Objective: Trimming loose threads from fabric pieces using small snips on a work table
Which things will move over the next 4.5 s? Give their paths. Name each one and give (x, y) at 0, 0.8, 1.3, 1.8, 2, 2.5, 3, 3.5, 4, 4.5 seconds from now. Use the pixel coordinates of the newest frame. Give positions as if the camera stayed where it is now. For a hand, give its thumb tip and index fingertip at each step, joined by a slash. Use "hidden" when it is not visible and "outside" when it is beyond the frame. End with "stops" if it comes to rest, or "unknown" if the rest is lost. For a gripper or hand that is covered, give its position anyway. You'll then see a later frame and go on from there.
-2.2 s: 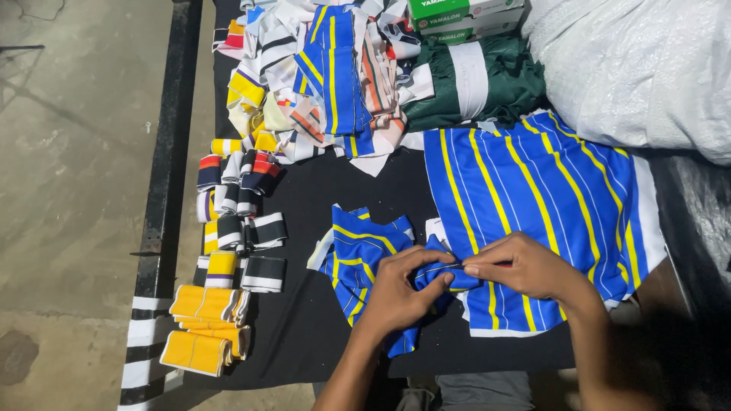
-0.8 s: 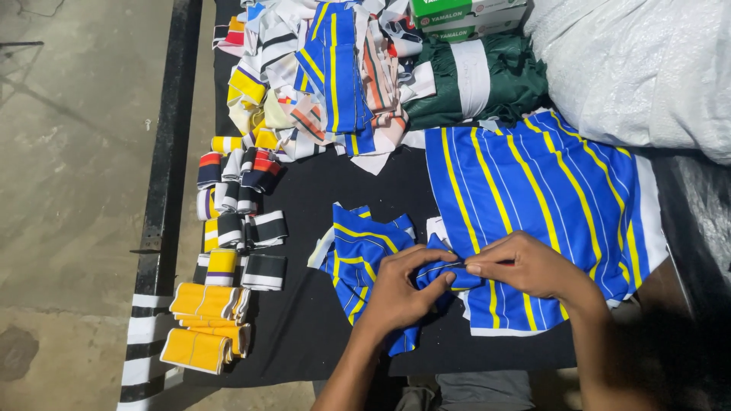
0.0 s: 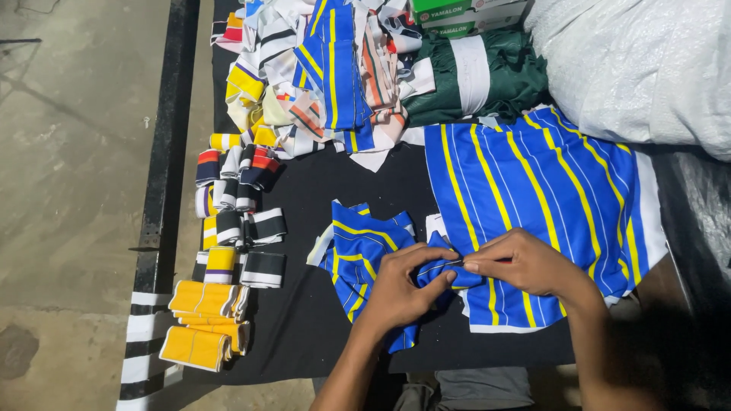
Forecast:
left hand: (453, 273)/(458, 254) (441, 264)/(445, 257) (445, 262)/(448, 248) (447, 271)/(454, 251) stops

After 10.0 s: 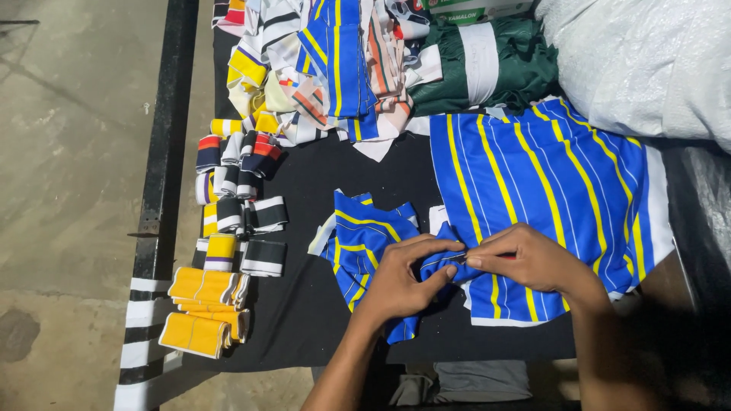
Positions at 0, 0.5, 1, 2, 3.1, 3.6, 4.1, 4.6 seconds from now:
small red-handled thread snips: (464, 257) (465, 258) (464, 257) (464, 257) (491, 247) (481, 238) (502, 242) (507, 237)
small blue fabric piece with yellow stripes: (433, 264) (434, 265) (434, 264) (435, 263) (445, 264) (448, 258) (446, 264) (452, 260)
left hand: (453, 267)/(465, 243) (454, 269)/(466, 245) (454, 269)/(465, 243) (453, 268)/(465, 242) (436, 266)/(458, 238) (441, 255)/(460, 229) (440, 256)/(423, 256) (424, 250)/(443, 272)
right hand: (472, 259)/(453, 260) (473, 259)/(454, 262) (474, 258)/(453, 260) (472, 259)/(453, 262) (490, 255)/(470, 248) (455, 249)/(456, 240) (469, 270)/(474, 260) (473, 261)/(473, 251)

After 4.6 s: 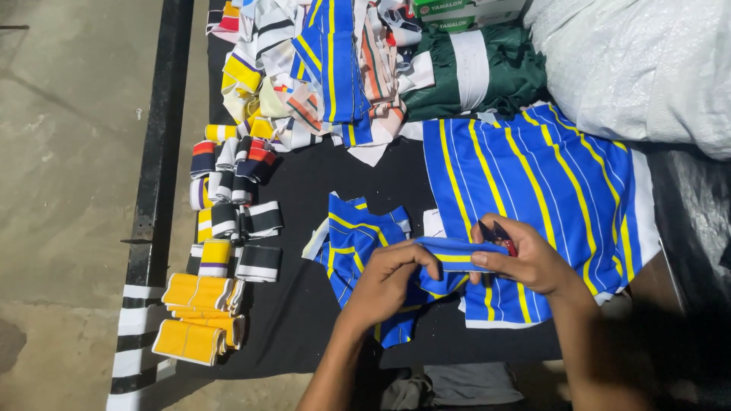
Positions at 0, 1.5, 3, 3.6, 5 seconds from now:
small red-handled thread snips: (499, 239) (496, 228) (493, 220) (495, 222) (455, 253)
small blue fabric piece with yellow stripes: (445, 263) (439, 251) (439, 249) (429, 250) (428, 256)
left hand: (419, 253)/(437, 274) (446, 270)/(447, 250) (429, 256)/(447, 261) (440, 258)/(442, 238) (447, 258)/(449, 239)
right hand: (467, 263)/(466, 253) (470, 243)/(471, 234) (466, 233)/(466, 227) (473, 233)/(468, 222) (462, 258)/(451, 256)

